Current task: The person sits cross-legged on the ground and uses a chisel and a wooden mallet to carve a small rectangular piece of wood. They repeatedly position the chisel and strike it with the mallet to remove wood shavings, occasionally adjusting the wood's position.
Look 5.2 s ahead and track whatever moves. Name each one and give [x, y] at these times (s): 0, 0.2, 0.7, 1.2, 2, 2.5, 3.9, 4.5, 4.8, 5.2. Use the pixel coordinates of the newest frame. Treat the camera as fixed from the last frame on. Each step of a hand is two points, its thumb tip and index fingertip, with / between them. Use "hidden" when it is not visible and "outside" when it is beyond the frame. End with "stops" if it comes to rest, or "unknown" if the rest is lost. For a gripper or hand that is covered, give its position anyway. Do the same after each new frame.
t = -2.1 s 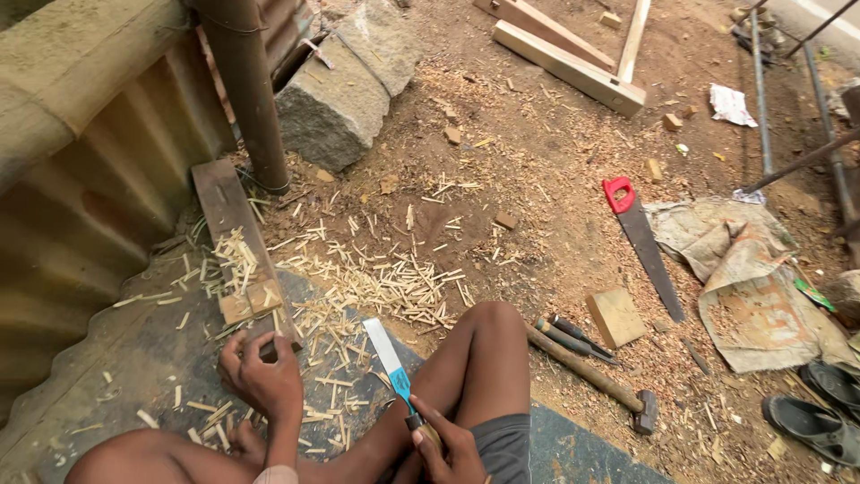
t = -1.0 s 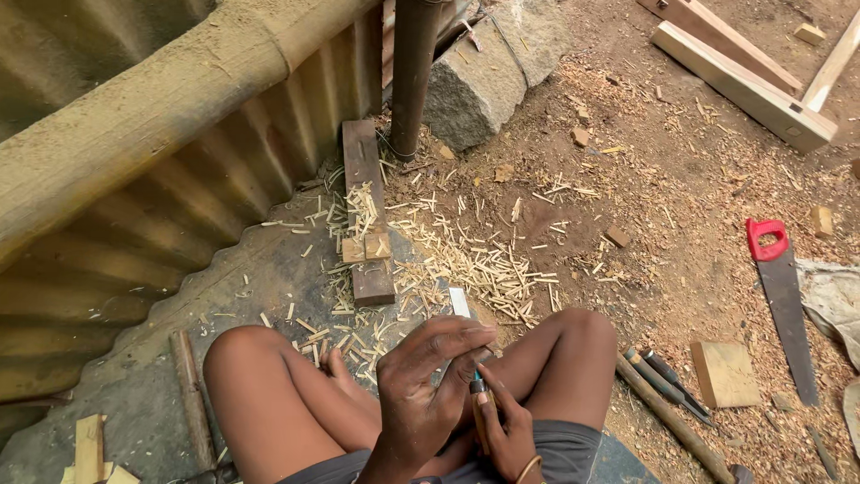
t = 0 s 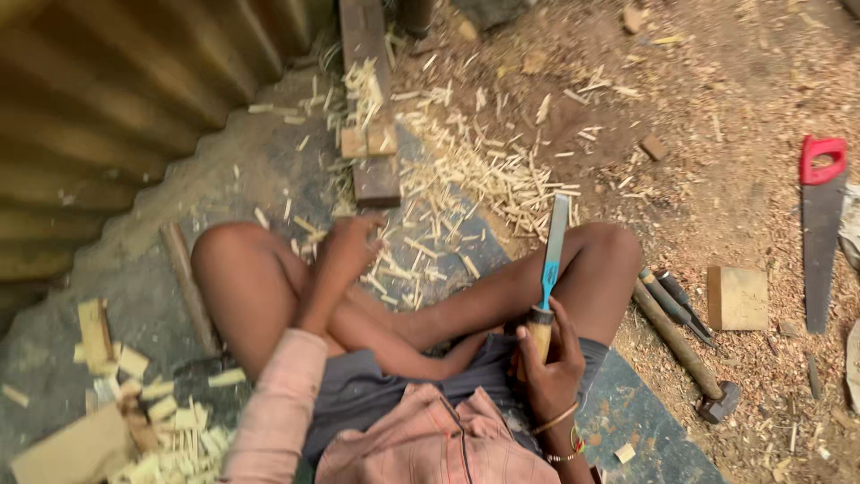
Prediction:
chisel with blue blade and wooden handle: [548, 285] [541, 278] [533, 265] [528, 269] [459, 261] [450, 193] [345, 147] [345, 157] [346, 159] [358, 158]
small thin wooden peg: hidden hidden hidden [335, 201] [358, 183] [354, 180] [360, 190] [369, 186] stops
left hand: [381, 243]/[379, 221] [310, 216]/[319, 206] [310, 208]/[314, 202] [338, 212]/[343, 198] [359, 185]/[355, 176] [349, 185]/[355, 176] [352, 190]/[354, 177] [359, 188]/[363, 174] [354, 192]/[360, 172] [352, 195]/[357, 177]
right hand: [520, 333]/[549, 300] [514, 326]/[539, 293] [508, 318]/[532, 284] [505, 315]/[531, 282] [478, 305]/[468, 258] [439, 211]/[456, 178] [322, 100]/[342, 113] [316, 100]/[336, 115] [334, 112]/[350, 113] [343, 128]/[354, 132]

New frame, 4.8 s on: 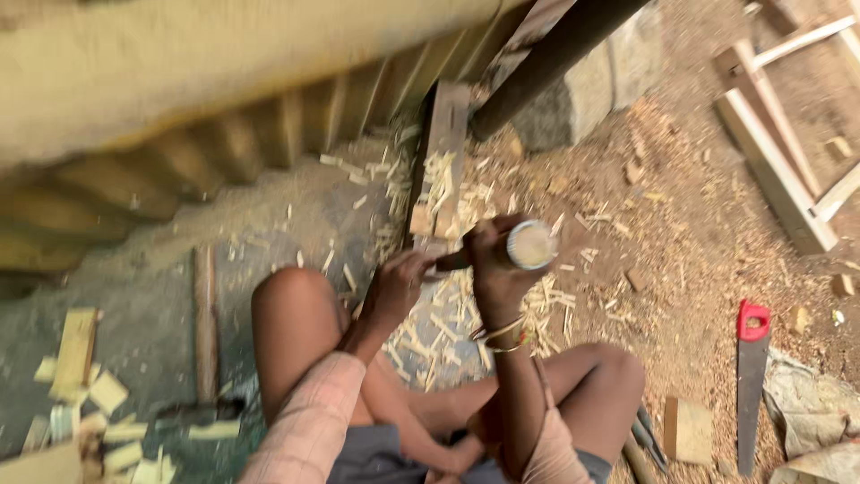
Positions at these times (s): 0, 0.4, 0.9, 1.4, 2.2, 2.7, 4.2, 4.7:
chisel with blue blade and wooden handle: [484, 253] [489, 253] [487, 248] [490, 240] [499, 310] [490, 333] [477, 327] [482, 321]
small thin wooden peg: [433, 270] [436, 267] [433, 269] [434, 270] [427, 263] [427, 256] [432, 244] [435, 242]
left hand: [420, 265]/[435, 250] [419, 268]/[431, 254] [418, 270]/[432, 256] [418, 272]/[434, 253] [424, 264]/[427, 252] [421, 267]/[419, 260] [426, 258]/[428, 252] [430, 259]/[429, 253]
right hand: [486, 214]/[498, 217] [483, 226]/[490, 230] [484, 218]/[494, 227] [486, 208]/[497, 210] [521, 334]/[535, 299] [534, 372]/[495, 348] [488, 369]/[495, 339] [491, 370]/[500, 342]

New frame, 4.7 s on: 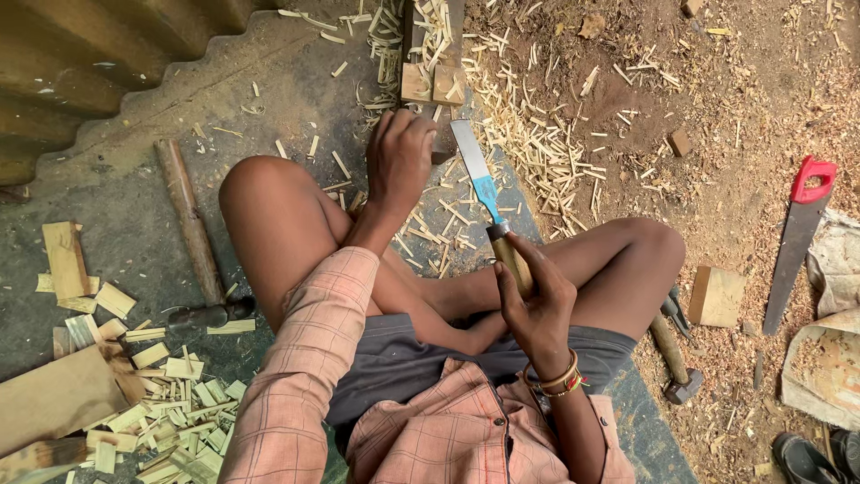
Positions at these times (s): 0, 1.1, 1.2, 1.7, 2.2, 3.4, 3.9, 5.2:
chisel with blue blade and wooden handle: [490, 208] [484, 203] [483, 203] [495, 209] [487, 205] [474, 197] [461, 197] [462, 194]
left hand: [431, 136]/[430, 129] [435, 130]/[434, 128] [436, 130]/[434, 126] [434, 126]/[409, 113] [433, 127]/[406, 111] [426, 129]/[391, 92] [435, 134]/[398, 93] [438, 131]/[432, 123]
right hand: [500, 263]/[511, 233] [494, 258]/[502, 227] [493, 258]/[503, 228] [504, 262]/[512, 232] [502, 259]/[509, 227] [478, 245]/[486, 217] [459, 252]/[482, 213] [456, 244]/[475, 208]

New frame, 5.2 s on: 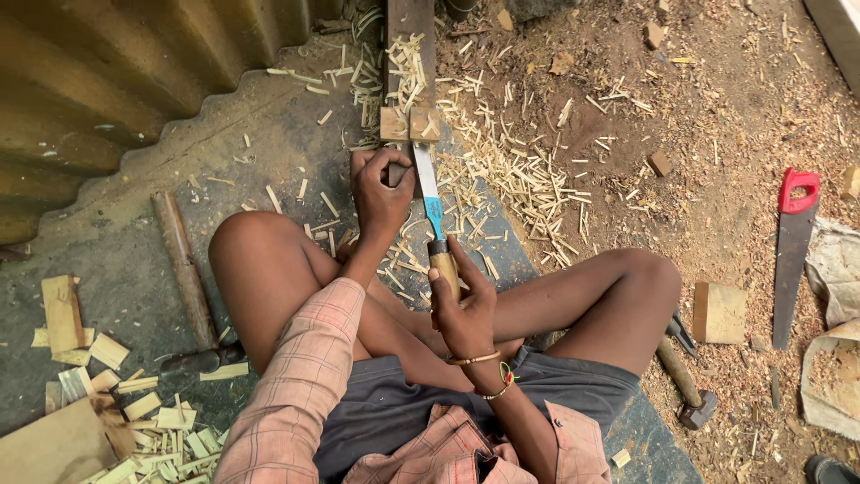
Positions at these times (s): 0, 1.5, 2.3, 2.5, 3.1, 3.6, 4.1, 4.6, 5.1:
chisel with blue blade and wooden handle: [435, 226] [455, 241] [439, 227] [441, 225] [480, 255] [469, 250] [463, 250] [462, 245] [447, 241]
right hand: [434, 274]/[450, 238] [464, 292]/[470, 253] [445, 277]/[451, 244] [446, 265]/[456, 230] [485, 297]/[498, 267] [476, 298]/[490, 266] [472, 299]/[483, 266] [469, 292]/[480, 259] [460, 288]/[464, 253]

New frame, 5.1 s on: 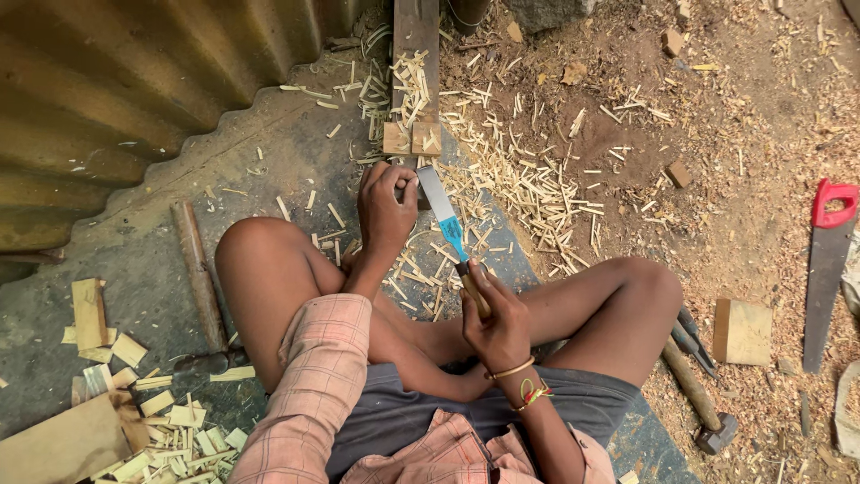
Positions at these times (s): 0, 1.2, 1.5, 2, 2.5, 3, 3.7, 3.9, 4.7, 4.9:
chisel with blue blade and wooden handle: [457, 247] [455, 234] [462, 242] [460, 262] [451, 236] [454, 252] [443, 242] [440, 242] [457, 277] [455, 275]
small thin wooden peg: [417, 167] [417, 162] [416, 165] [408, 194] [417, 192] hidden hidden hidden hidden hidden
left hand: [414, 181]/[410, 179] [425, 185]/[413, 171] [416, 175]/[410, 174] [406, 198]/[400, 201] [417, 203]/[409, 213] [462, 218]/[453, 216] [432, 214]/[430, 209] [341, 197]/[340, 194] [298, 231]/[299, 229] [291, 235]/[294, 233]
right hand: [468, 295]/[473, 260] [462, 278]/[474, 247] [470, 293]/[484, 260] [475, 307]/[480, 274] [461, 283]/[467, 252] [459, 293]/[473, 255] [447, 292]/[463, 251] [443, 287]/[456, 251] [464, 332]/[465, 326] [457, 326]/[459, 320]

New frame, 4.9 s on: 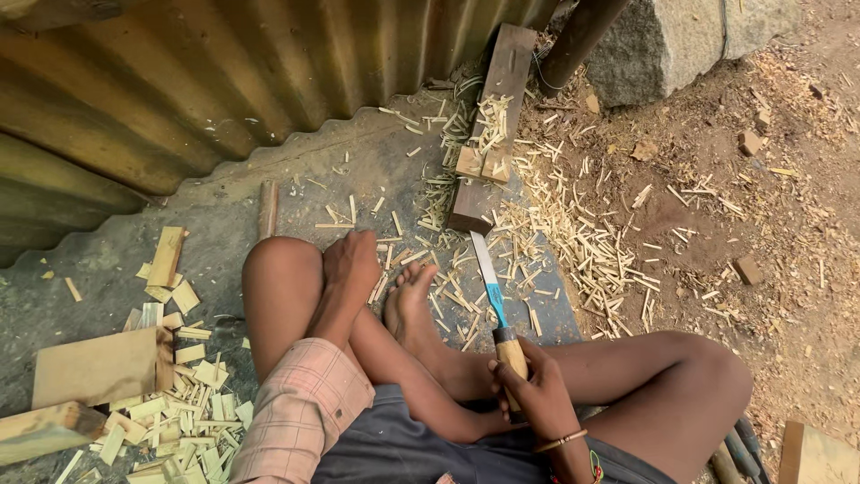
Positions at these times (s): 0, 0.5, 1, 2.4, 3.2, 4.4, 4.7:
chisel with blue blade and wooden handle: [500, 316] [501, 310] [506, 303] [518, 304] [528, 307] [523, 300] [523, 301]
left hand: [365, 251]/[367, 251] [366, 251]/[368, 252] [371, 279]/[371, 277] [374, 220]/[378, 222] [446, 228]/[446, 219] [464, 232]/[466, 221] [470, 230]/[468, 221]
right hand: [492, 363]/[495, 359] [496, 364]/[505, 331] [500, 359]/[507, 327] [511, 361]/[525, 324] [521, 361]/[544, 318] [514, 350]/[538, 312] [514, 350]/[539, 313]

